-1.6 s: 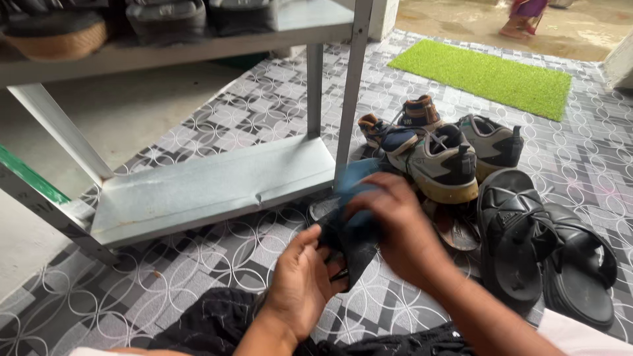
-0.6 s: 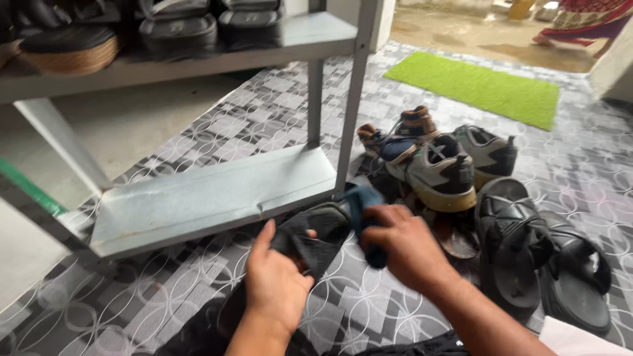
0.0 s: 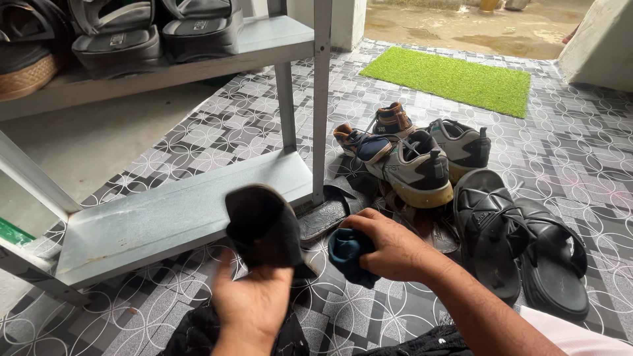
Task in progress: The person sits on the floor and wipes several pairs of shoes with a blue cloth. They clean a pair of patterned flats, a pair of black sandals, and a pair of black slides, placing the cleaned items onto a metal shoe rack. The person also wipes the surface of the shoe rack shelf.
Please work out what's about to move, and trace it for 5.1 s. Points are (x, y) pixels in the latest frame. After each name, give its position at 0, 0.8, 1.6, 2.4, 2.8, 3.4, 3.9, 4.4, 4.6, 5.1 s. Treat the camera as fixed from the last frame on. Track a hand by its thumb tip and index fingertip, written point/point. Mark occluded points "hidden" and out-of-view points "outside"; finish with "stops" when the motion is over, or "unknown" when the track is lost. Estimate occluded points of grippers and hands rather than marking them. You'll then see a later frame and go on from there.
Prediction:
blue cloth: (351, 254) (362, 249) (345, 262) (343, 225) (376, 218) (334, 268) (346, 265) (326, 273) (322, 282) (340, 285)
black cross-strap slide: (267, 232) (265, 267) (302, 255) (308, 277) (320, 268) (319, 286) (318, 284) (318, 284) (320, 289) (322, 292)
left hand: (228, 251)/(250, 233) (253, 269)/(263, 249) (268, 257)/(295, 254) (295, 248)/(279, 236) (305, 263)/(294, 289) (306, 286)/(296, 291) (305, 285)/(293, 287) (282, 257)/(295, 295) (282, 258)/(289, 296) (303, 279)/(305, 279)
right hand: (367, 263)/(340, 226) (378, 256)/(352, 222) (361, 268)/(340, 234) (358, 238)/(340, 220) (391, 222)/(387, 188) (355, 286)/(327, 276) (368, 273)/(346, 260) (349, 285)/(328, 257) (336, 304)/(317, 267) (359, 292)/(335, 275)

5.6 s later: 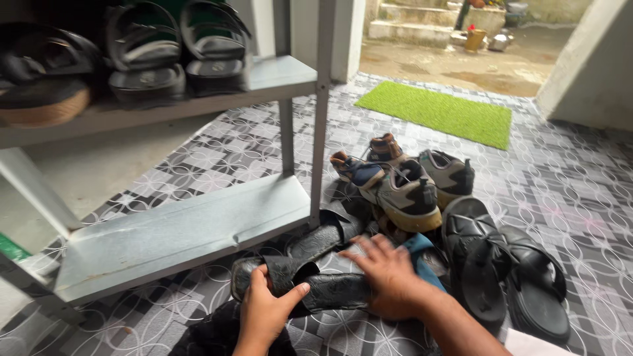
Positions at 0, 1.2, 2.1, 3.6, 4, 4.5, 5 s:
black cross-strap slide: (302, 285) (277, 205) outside hidden hidden hidden hidden
left hand: (304, 284)/(271, 268) (277, 202)/(282, 177) outside unknown
right hand: (375, 306)/(344, 252) (290, 199)/(291, 165) outside unknown

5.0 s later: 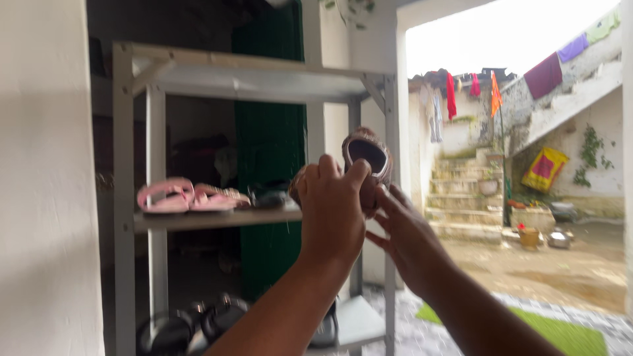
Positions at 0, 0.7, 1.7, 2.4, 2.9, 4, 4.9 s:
pair of brown patterned flats: (351, 173) (359, 349) outside outside stops
left hand: (365, 200)/(367, 170) outside outside outside outside outside outside
right hand: (377, 187)/(382, 185) outside outside outside outside outside outside

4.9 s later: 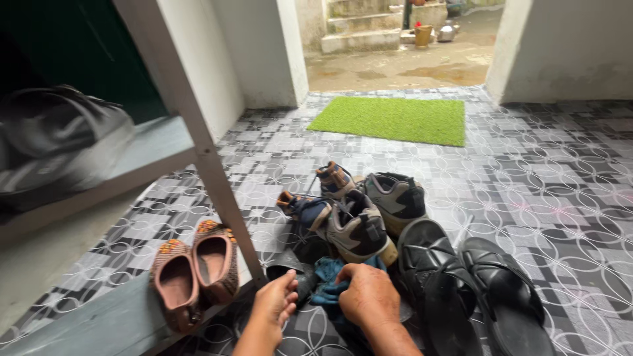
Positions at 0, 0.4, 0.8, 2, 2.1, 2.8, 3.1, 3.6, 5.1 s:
blue cloth: (336, 282) (344, 281) (340, 291) (282, 274) (241, 310) (293, 295) (234, 344) (246, 334) (219, 319)
black cross-strap slide: (290, 282) (294, 280) (301, 316) (239, 355) outside outside outside outside outside
left hand: (291, 274)/(294, 282) (299, 282)/(302, 295) (324, 337)/(319, 333) (193, 343)/(259, 324) (211, 354)/(277, 337) outside/(297, 337) outside/(267, 330) outside/(270, 332) (169, 353)/(239, 316)
right hand: (352, 292)/(339, 282) (357, 291)/(341, 278) (354, 295)/(341, 288) (307, 283)/(291, 256) (272, 330)/(248, 308) (300, 263)/(320, 275) outside/(245, 318) outside/(241, 329) outside/(214, 349)

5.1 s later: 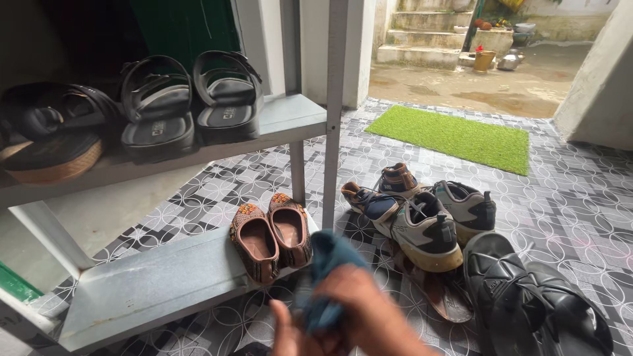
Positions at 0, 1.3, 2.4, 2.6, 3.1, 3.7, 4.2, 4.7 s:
blue cloth: (331, 272) (366, 290) (350, 302) (339, 299) (339, 280) (373, 259) (369, 310) (374, 318)
black cross-strap slide: (312, 307) (314, 322) (295, 338) (295, 338) (295, 338) (332, 323) stops
left hand: (264, 297)/(316, 283) (335, 321)/(328, 302) (349, 321)/(333, 294) (339, 330)/(307, 290) (318, 323)/(320, 291) (328, 322)/(304, 304) (326, 326)/(320, 331) (323, 327)/(318, 328)
right hand: (339, 321)/(320, 297) (383, 264)/(381, 244) (361, 300)/(346, 301) (350, 287)/(343, 284) (346, 299)/(340, 262) (394, 291)/(371, 241) (391, 319)/(368, 294) (400, 338)/(377, 329)

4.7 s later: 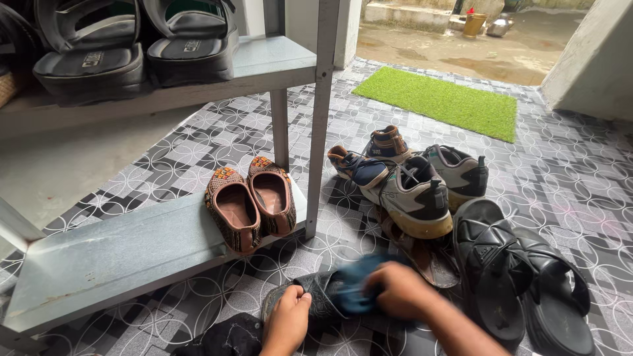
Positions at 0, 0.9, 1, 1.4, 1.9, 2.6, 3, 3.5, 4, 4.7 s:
blue cloth: (360, 283) (379, 243) (371, 254) (348, 285) (381, 285) (443, 285) hidden hidden hidden hidden
black cross-strap slide: (318, 299) (383, 336) (383, 329) (350, 316) (339, 322) outside hidden hidden hidden hidden
left hand: (308, 293)/(302, 293) (312, 297)/(334, 286) (312, 303)/(328, 283) (320, 298)/(309, 312) (316, 305)/(319, 305) (320, 265)/(327, 253) (309, 251)/(318, 221) (229, 36)/(213, 8) unknown
right hand: (387, 302)/(363, 294) (415, 245)/(388, 224) (410, 252)/(382, 232) (367, 295)/(343, 281) (393, 285)/(389, 280) (350, 275)/(380, 207) (375, 176)/(380, 143) (252, 114)/outside unknown

